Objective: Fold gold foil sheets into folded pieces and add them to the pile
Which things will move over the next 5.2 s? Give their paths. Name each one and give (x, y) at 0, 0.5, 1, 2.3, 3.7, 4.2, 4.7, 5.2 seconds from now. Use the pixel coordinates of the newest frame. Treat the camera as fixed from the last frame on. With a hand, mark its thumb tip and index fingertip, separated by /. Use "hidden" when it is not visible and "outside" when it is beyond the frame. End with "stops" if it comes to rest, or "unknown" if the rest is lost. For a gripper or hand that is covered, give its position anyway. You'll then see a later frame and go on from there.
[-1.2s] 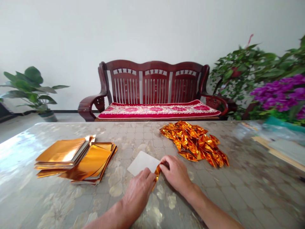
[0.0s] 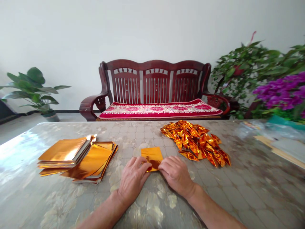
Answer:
gold foil sheet with white back: (152, 159) (153, 159) (152, 159) (152, 160) (150, 158) (149, 160) (147, 165) (148, 166)
left hand: (149, 169)/(151, 167) (147, 168)/(150, 169) (146, 166)/(147, 168) (143, 166)/(146, 166) (143, 176)/(146, 175) (151, 178)/(153, 180) (154, 181)/(155, 185) (155, 183)/(157, 188)
right hand: (160, 166)/(159, 170) (160, 165)/(159, 169) (162, 165)/(160, 167) (162, 166)/(162, 166) (165, 168)/(161, 163) (163, 161)/(163, 159) (160, 161)/(161, 159) (160, 162)/(159, 157)

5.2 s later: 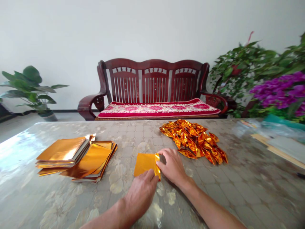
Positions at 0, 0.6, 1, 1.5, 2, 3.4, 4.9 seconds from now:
gold foil sheet with white back: (147, 165) (151, 165) (152, 158) (153, 160) (153, 160) (153, 159) (154, 167)
left hand: (155, 181)/(156, 186) (150, 167)/(155, 161) (142, 163)/(145, 165) (149, 169)/(148, 174) (146, 165)/(143, 169) (148, 166)/(153, 163) (149, 172)/(150, 158)
right hand: (159, 160)/(158, 155) (159, 167)/(152, 160) (163, 160)/(161, 162) (159, 168)/(159, 171) (160, 164)/(160, 167) (161, 163)/(162, 161) (165, 168)/(155, 169)

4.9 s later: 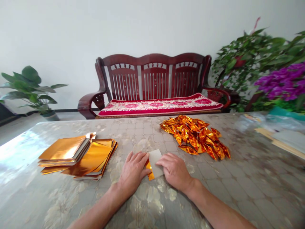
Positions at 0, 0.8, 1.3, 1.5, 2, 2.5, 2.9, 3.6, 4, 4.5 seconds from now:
left hand: (150, 169)/(151, 155) (152, 182)/(150, 151) (151, 182)/(150, 150) (151, 180)/(150, 149) (151, 182)/(150, 150) (149, 173)/(151, 169) (146, 169)/(148, 170) (152, 175)/(154, 171) (149, 173)/(153, 169) (149, 163)/(149, 167)
right hand: (165, 165)/(156, 166) (159, 163)/(152, 163) (155, 168)/(149, 164) (154, 168)/(149, 165) (153, 169)/(149, 167) (159, 167)/(157, 168) (155, 171)/(157, 170) (155, 170)/(157, 170) (172, 170)/(160, 163) (163, 158)/(163, 164)

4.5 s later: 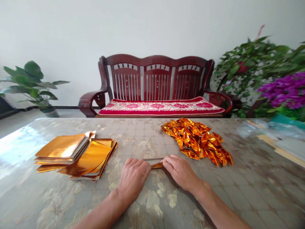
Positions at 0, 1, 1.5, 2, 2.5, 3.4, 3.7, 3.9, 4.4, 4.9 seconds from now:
left hand: (150, 166)/(148, 170) (144, 164)/(146, 165) (143, 164)/(145, 159) (142, 164)/(144, 157) (142, 164)/(143, 162) (144, 169)/(144, 167) (144, 169)/(146, 166) (145, 174)/(149, 169) (144, 180)/(150, 172) (148, 180)/(157, 168)
right hand: (164, 161)/(164, 167) (165, 161)/(162, 158) stops

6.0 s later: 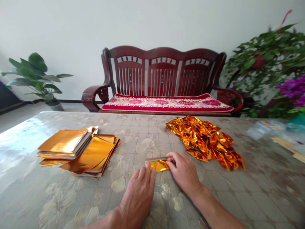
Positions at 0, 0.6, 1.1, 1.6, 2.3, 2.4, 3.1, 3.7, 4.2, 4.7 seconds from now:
left hand: (147, 183)/(154, 169) (147, 180)/(158, 168) (148, 180)/(159, 169) (154, 176)/(164, 166) (153, 179)/(163, 166) (153, 179)/(163, 166) (153, 181)/(160, 167) (140, 188)/(147, 171) (145, 179)/(152, 173) (144, 177)/(152, 170)
right hand: (171, 161)/(167, 158) (171, 160)/(170, 155) (171, 160)/(171, 155) (170, 160)/(171, 161) (173, 156)/(172, 157) (173, 157)/(172, 158) (166, 163)/(163, 164) (166, 164)/(164, 165) (167, 164)/(164, 165) (176, 157)/(171, 156)

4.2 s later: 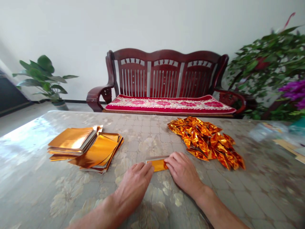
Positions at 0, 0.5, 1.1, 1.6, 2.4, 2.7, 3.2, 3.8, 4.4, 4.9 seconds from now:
left hand: (147, 176)/(154, 171) (146, 174)/(154, 168) (142, 164)/(155, 163) (148, 163)/(155, 163) (152, 167)/(155, 166) (153, 165)/(155, 167) (149, 161)/(155, 161) stops
right hand: (168, 163)/(165, 163) (177, 156)/(172, 155) (159, 170)/(158, 170) (161, 167)/(161, 171) (164, 162)/(165, 169) (162, 168)/(161, 168) (160, 163)/(161, 167) (162, 162)/(163, 165) stops

